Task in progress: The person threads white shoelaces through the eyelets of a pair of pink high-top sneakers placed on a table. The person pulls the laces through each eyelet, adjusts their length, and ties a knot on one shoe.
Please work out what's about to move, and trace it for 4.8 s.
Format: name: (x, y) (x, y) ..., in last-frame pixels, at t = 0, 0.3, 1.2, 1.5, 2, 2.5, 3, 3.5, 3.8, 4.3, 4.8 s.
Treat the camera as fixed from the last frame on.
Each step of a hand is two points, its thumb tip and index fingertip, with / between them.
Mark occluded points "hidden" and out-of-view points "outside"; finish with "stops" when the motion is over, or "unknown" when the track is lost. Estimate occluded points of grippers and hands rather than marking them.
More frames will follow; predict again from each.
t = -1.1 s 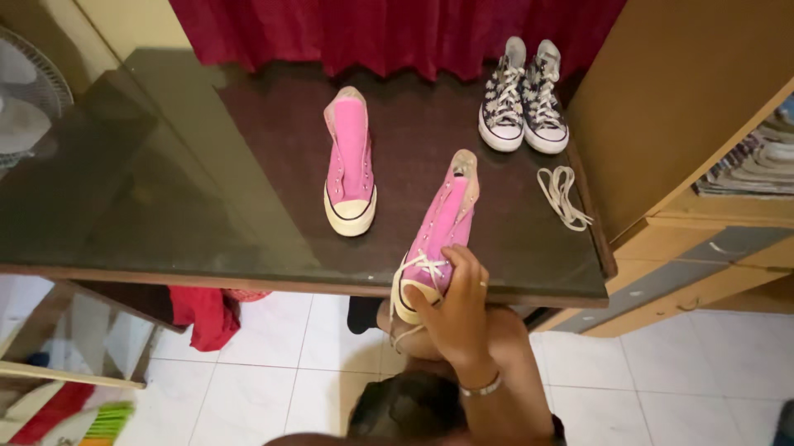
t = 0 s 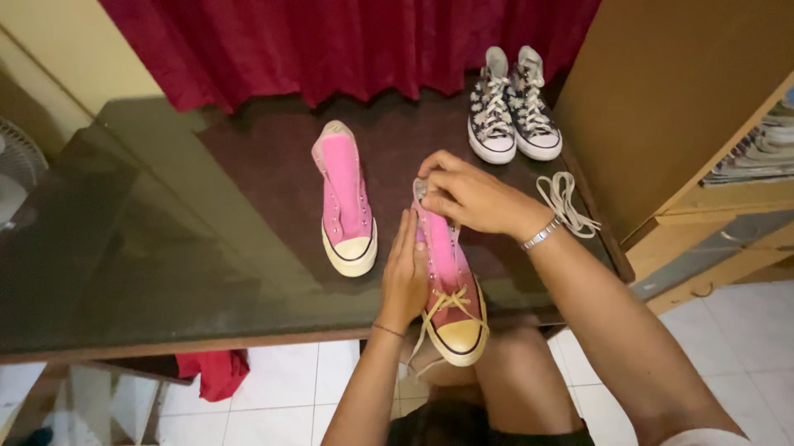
white shoelace: (443, 305) (443, 305) (443, 305) (443, 305) (443, 305) (443, 305) (443, 305) (443, 305) (455, 295) (455, 296) (478, 342)
left hand: (419, 245)/(411, 212) (425, 248)/(415, 214) (435, 258)/(418, 222) (435, 256)/(418, 217) (441, 255)/(416, 217) (442, 252)/(415, 216) (374, 238)/(381, 212) (408, 259)/(415, 255) (447, 308)/(439, 298) (441, 323)/(436, 307) outside
right hand: (427, 203)/(435, 200) (426, 199)/(439, 192) (432, 202)/(431, 189) (436, 200)/(435, 189) (436, 194)/(431, 187) (425, 202)/(424, 195) (494, 155)/(481, 137) (487, 263)/(485, 266) (477, 307)/(479, 300) (481, 327)/(485, 308) (500, 338)/(492, 333)

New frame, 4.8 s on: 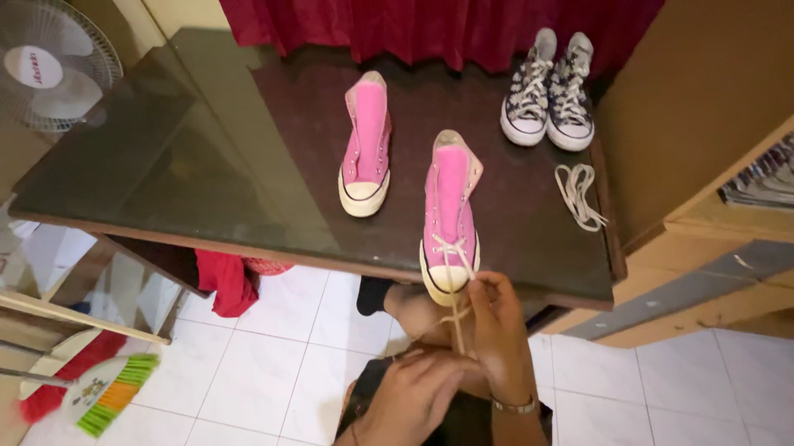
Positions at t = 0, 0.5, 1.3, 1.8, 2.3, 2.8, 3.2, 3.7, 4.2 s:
pink high-top sneaker: (450, 219) (450, 219) (450, 209) (448, 211) (448, 211) (448, 211) (454, 218) (444, 156) (448, 164)
white shoelace: (454, 282) (470, 294) (535, 301) (463, 259) (438, 238) (443, 295) (551, 243) (492, 191) (498, 196)
left hand: (458, 375)/(468, 367) (437, 336)/(440, 328) (458, 257)/(469, 236) (464, 344)/(477, 329) (304, 251)/(322, 244) (450, 370)/(468, 358) (469, 312)/(461, 251) (461, 230)/(454, 185) (439, 227)/(442, 206)
right hand: (473, 280)/(468, 277) (478, 319)/(463, 308) (624, 386)/(590, 385) (506, 281)/(512, 263) (495, 278)/(492, 278) (438, 352)/(444, 303) (635, 264)/(614, 260) (506, 223)/(516, 195) (524, 226)/(524, 210)

